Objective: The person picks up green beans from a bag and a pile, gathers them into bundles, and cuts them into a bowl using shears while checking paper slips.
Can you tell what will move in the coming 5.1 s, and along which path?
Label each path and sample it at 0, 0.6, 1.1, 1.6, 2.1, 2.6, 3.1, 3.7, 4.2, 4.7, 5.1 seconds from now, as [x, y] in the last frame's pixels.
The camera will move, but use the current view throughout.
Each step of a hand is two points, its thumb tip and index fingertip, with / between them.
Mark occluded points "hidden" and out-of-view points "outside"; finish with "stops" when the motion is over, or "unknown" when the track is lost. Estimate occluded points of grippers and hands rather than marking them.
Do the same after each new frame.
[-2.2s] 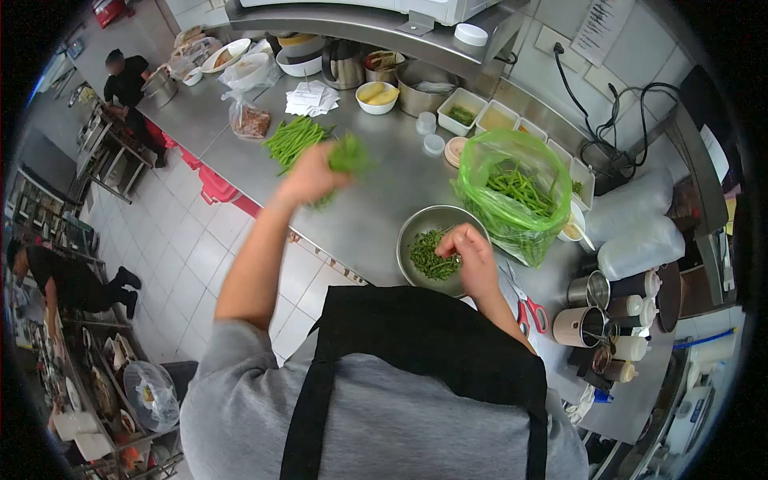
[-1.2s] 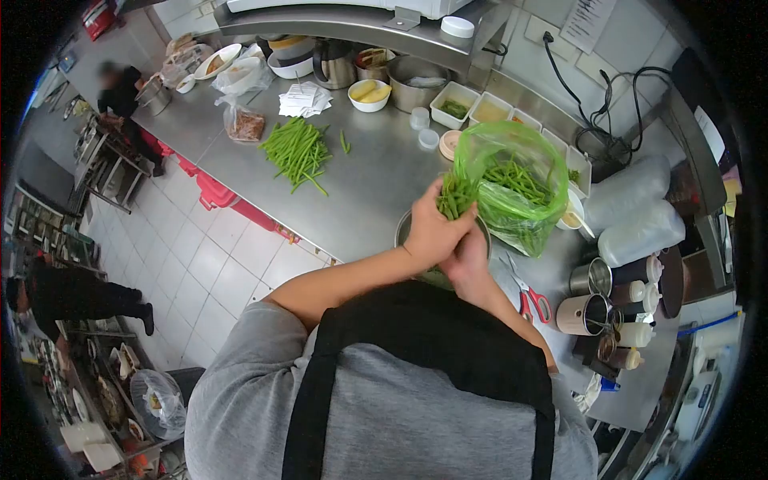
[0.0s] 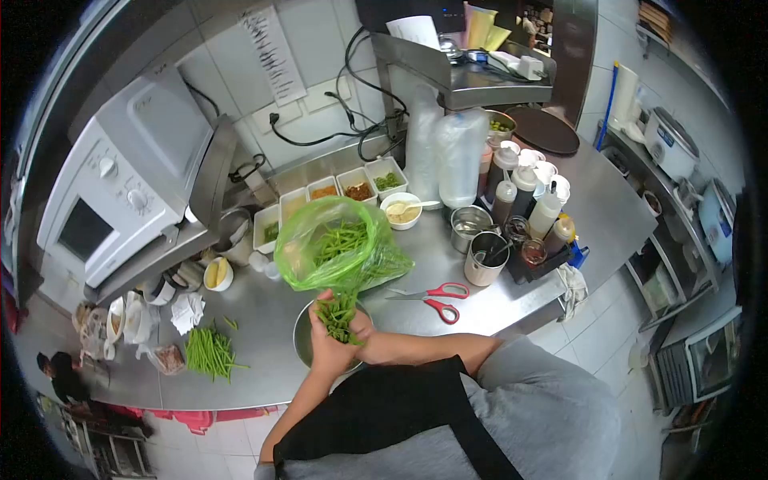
bundle of green beans: [337, 317] [314, 305] [306, 306] [333, 312] [306, 303] [325, 316] [295, 301] [301, 300] [298, 303] [290, 302] [309, 303]
left hand: [367, 329]/[330, 293] [335, 298]/[299, 277] [330, 301]/[295, 286] [357, 313]/[335, 290] [323, 296]/[293, 279] [347, 315]/[322, 298] [313, 294]/[287, 283] [320, 295]/[294, 286] [317, 304]/[306, 295] [305, 298]/[297, 292] [317, 305]/[296, 297]
right hand: [332, 307]/[314, 307] [332, 300]/[314, 296] [334, 295]/[317, 295] [334, 295]/[320, 297] [334, 290]/[311, 289] [331, 290]/[314, 299] [324, 291]/[308, 288] [327, 287]/[307, 291] [329, 293]/[308, 295] [320, 294]/[302, 295] [315, 309]/[300, 312]

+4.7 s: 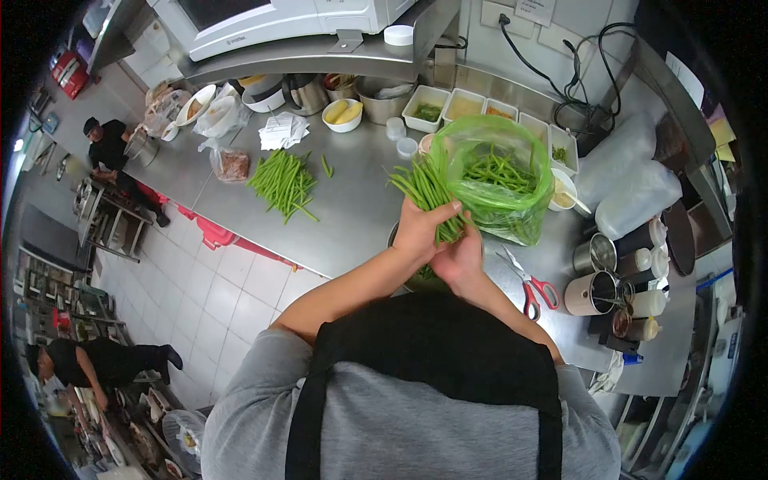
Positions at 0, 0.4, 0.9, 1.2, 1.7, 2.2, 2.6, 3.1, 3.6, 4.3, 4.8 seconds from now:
bundle of green beans: [431, 196] [449, 211] [459, 215] [463, 217] [455, 210] [448, 205] [455, 213] [395, 201] [403, 217] [403, 205] [395, 218]
left hand: [454, 205]/[449, 192] [463, 222]/[444, 197] [478, 230]/[461, 203] [481, 227]/[463, 204] [464, 217]/[455, 196] [463, 212]/[445, 191] [462, 220]/[451, 198] [407, 188]/[401, 179] [415, 203]/[406, 192] [423, 203]/[415, 187] [415, 213]/[406, 198]
right hand: [464, 210]/[443, 196] [445, 219]/[426, 209] [468, 215]/[449, 205] [471, 207]/[451, 196] [475, 200]/[453, 194] [470, 209]/[451, 203] [462, 217]/[448, 209] [435, 219]/[435, 220] [434, 234]/[441, 218] [445, 217]/[451, 204] [426, 253]/[423, 249]

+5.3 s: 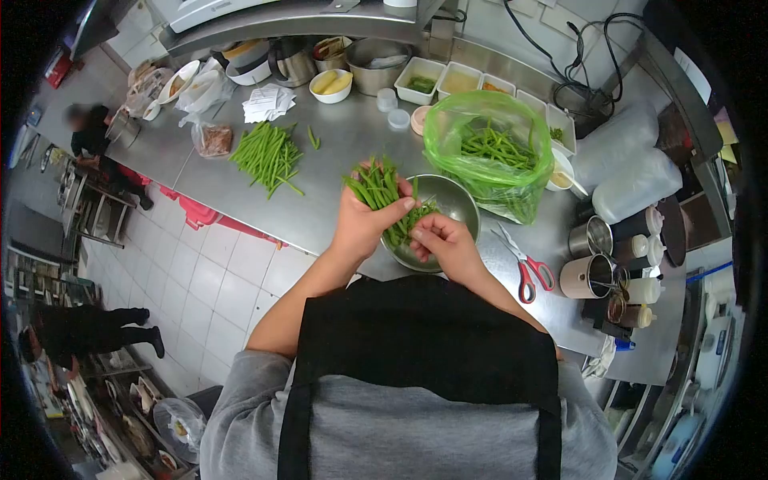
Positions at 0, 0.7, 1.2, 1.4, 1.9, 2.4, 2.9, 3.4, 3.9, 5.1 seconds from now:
bundle of green beans: [386, 202] [400, 214] [399, 225] [391, 206] [393, 205] [396, 205] [254, 123] [366, 147] [429, 180] [437, 233]
left hand: [410, 202]/[399, 180] [397, 230]/[393, 202] [388, 243]/[387, 216] [390, 225]/[383, 196] [382, 223]/[382, 193] [395, 225]/[388, 197] [261, 131]/[250, 114] [389, 144]/[376, 121] [451, 186]/[428, 149] [390, 295]/[426, 191]
right hand: [416, 230]/[412, 232] [430, 237]/[432, 223] [411, 254]/[411, 247] [417, 226]/[416, 223] [406, 238]/[410, 234] [433, 202]/[433, 203] [434, 218]/[438, 216] [424, 152]/[399, 153] [445, 178]/[424, 168] [450, 177]/[456, 178]

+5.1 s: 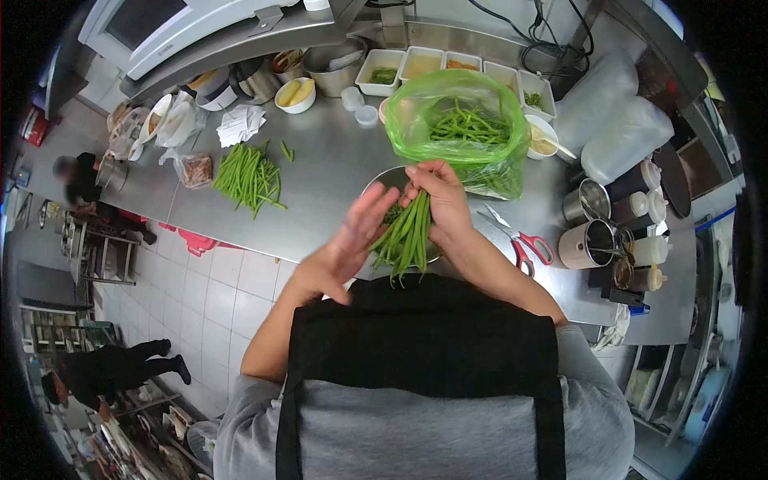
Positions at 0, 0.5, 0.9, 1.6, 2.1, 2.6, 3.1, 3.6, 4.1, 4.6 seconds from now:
bundle of green beans: [409, 228] [394, 233] [371, 229] [357, 220] [365, 207] [375, 213] [371, 209] [372, 222] stops
red-handled kitchen shears: [520, 241] [520, 241] [527, 250] [536, 282] [447, 248] [446, 248] [451, 247] [453, 257] [453, 259] [444, 255]
left hand: [356, 303]/[380, 190] [416, 241]/[414, 219] [386, 223]/[390, 220] [373, 220]/[368, 211] [382, 215]/[371, 204] [387, 221]/[376, 203] [379, 217]/[368, 204] [380, 233]/[376, 224] [382, 229]/[385, 227] [384, 228]/[387, 229]
right hand: [412, 169]/[420, 168] [420, 191]/[423, 177] [537, 269]/[546, 251] [549, 299]/[551, 286] [455, 276]/[462, 267] [453, 267]/[460, 267] [469, 278]/[480, 266] [476, 282]/[476, 276] [480, 287]/[480, 280] [465, 286]/[471, 277]

